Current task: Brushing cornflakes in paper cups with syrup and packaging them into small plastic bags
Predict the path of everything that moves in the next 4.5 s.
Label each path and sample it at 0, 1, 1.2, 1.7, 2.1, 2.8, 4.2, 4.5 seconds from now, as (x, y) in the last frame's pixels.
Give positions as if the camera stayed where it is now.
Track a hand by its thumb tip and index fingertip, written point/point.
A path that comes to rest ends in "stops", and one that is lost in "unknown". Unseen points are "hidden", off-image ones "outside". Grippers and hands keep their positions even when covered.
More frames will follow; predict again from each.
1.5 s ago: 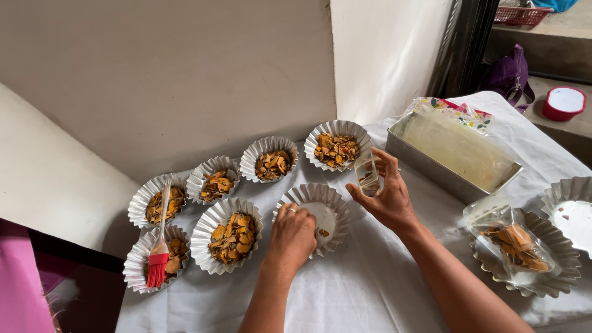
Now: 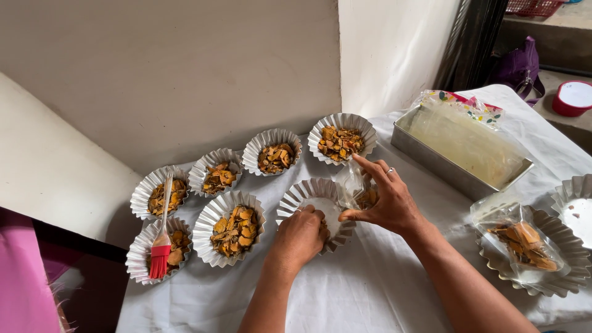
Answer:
small clear plastic bag of flakes: (359, 190) (342, 197) (342, 198) (353, 191) (366, 171) (360, 177) (338, 199) (337, 199)
left hand: (325, 230)/(320, 224) (324, 191)/(317, 185) (328, 192)/(320, 182) (325, 195)/(326, 172) (316, 226)/(326, 214) (323, 229)/(326, 224) (321, 199)/(322, 191) (320, 199)/(324, 189)
right hand: (341, 216)/(357, 156) (329, 220)/(336, 171) (329, 220)/(336, 171) (334, 209)/(352, 157) (347, 185)/(374, 144) (342, 194)/(365, 146) (328, 219)/(331, 177) (327, 218)/(333, 174)

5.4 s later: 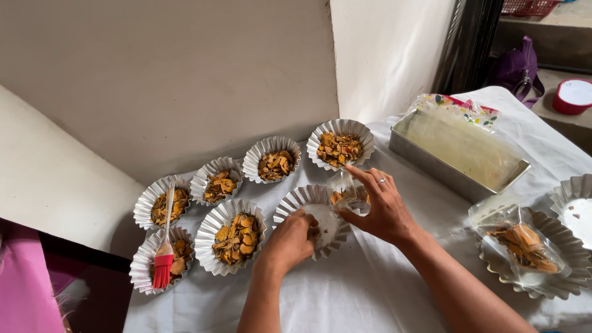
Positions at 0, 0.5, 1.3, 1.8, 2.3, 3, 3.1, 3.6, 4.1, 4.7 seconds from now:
small clear plastic bag of flakes: (349, 193) (347, 197) (343, 205) (349, 196) (347, 200) (342, 202) (341, 202) (352, 207) stops
left hand: (312, 237)/(318, 235) (314, 234)/(316, 235) (325, 204)/(322, 202) (323, 227)/(320, 229) (313, 207)/(314, 213) (347, 222)/(336, 203) (348, 221)/(339, 199) (338, 216)/(342, 194) (339, 218)/(337, 207) (336, 217)/(331, 212)
right hand: (344, 212)/(349, 168) (344, 214)/(346, 170) (334, 225)/(336, 178) (341, 215)/(348, 167) (340, 217)/(345, 171) (340, 218)/(342, 176) (340, 216)/(342, 176) (356, 190)/(346, 184) (358, 187)/(346, 190) (355, 188)/(345, 191)

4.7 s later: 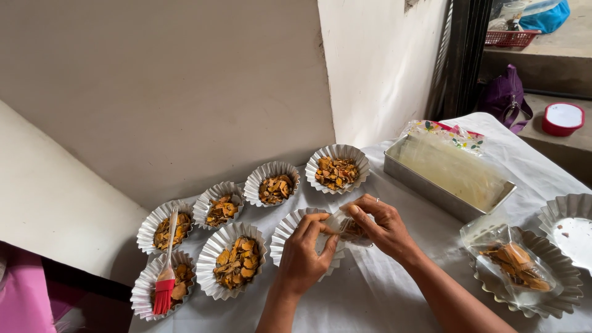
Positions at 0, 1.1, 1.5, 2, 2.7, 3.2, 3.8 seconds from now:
small clear plastic bag of flakes: (350, 228) (345, 229) (354, 235) (360, 250) (356, 252) (357, 255) (345, 257)
left hand: (335, 238)/(329, 233) (339, 244)/(343, 236) (333, 234)/(329, 232) (343, 239)/(341, 240) (341, 236)/(337, 244) (343, 235)/(324, 250) (331, 232)/(327, 241)
right hand: (352, 209)/(343, 212) (353, 214)/(342, 217) (351, 221)/(347, 219) (346, 229)/(351, 236) (345, 227)/(363, 238) (343, 227)/(358, 238) (339, 228)/(338, 235)

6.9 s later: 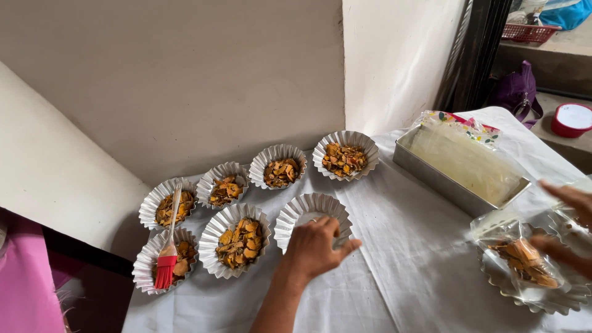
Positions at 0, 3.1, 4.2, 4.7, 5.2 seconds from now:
small clear plastic bag of flakes: (520, 257) (579, 226) (520, 253) stops
fluted metal tin: (313, 228) (318, 228) (343, 218) (357, 224) (411, 210)
left hand: (360, 246)/(336, 243) (360, 255)/(346, 246) (380, 251)/(369, 239) (285, 204)/(277, 208) (274, 235)/(272, 233)
right hand: (535, 241)/(545, 180) (566, 233)/(587, 197) (442, 280)/(433, 252) (359, 265)/(355, 231) (397, 253)/(402, 215)

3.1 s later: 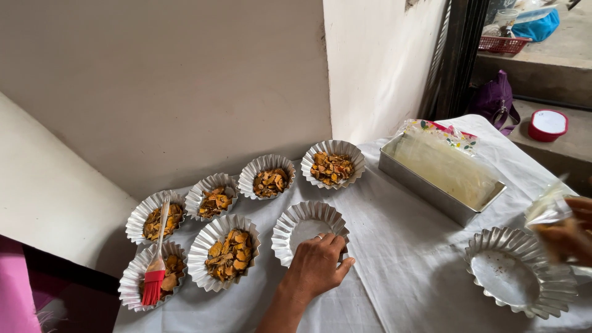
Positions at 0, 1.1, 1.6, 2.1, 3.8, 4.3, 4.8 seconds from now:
small clear plastic bag of flakes: (557, 227) (499, 252) stops
fluted metal tin: (310, 236) (334, 226) (348, 231) (400, 216) stops
fluted metal tin of flakes: (225, 253) (225, 253) (225, 252) (227, 248) (307, 221) stops
left hand: (352, 262)/(338, 253) (371, 257)/(360, 246) (277, 214)/(269, 218) (267, 245)/(264, 243) (349, 234)/(342, 224) (340, 232)/(334, 223) (315, 222)/(311, 215)
right hand: (546, 233)/(563, 198) (432, 283)/(421, 256) (351, 272)/(346, 238) (388, 258)/(391, 221) unknown

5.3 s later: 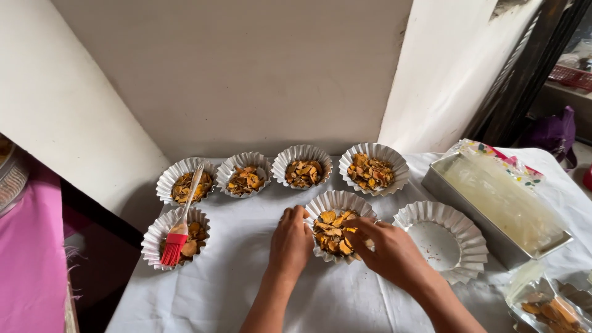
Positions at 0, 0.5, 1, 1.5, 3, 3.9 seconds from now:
red silicone brush with clear handle: (181, 224) (181, 224) (181, 224) (183, 221) (319, 205) (318, 217)
left hand: (302, 228)/(306, 220) (314, 225)/(312, 214) (337, 235)/(334, 231) (212, 200)/(194, 198) (327, 210)/(321, 208) (336, 218)/(327, 209)
right hand: (348, 236)/(342, 226) (345, 245)/(347, 238) (350, 245)/(343, 232) (343, 240)/(343, 229) (357, 221)/(345, 209) (359, 219)/(360, 192)

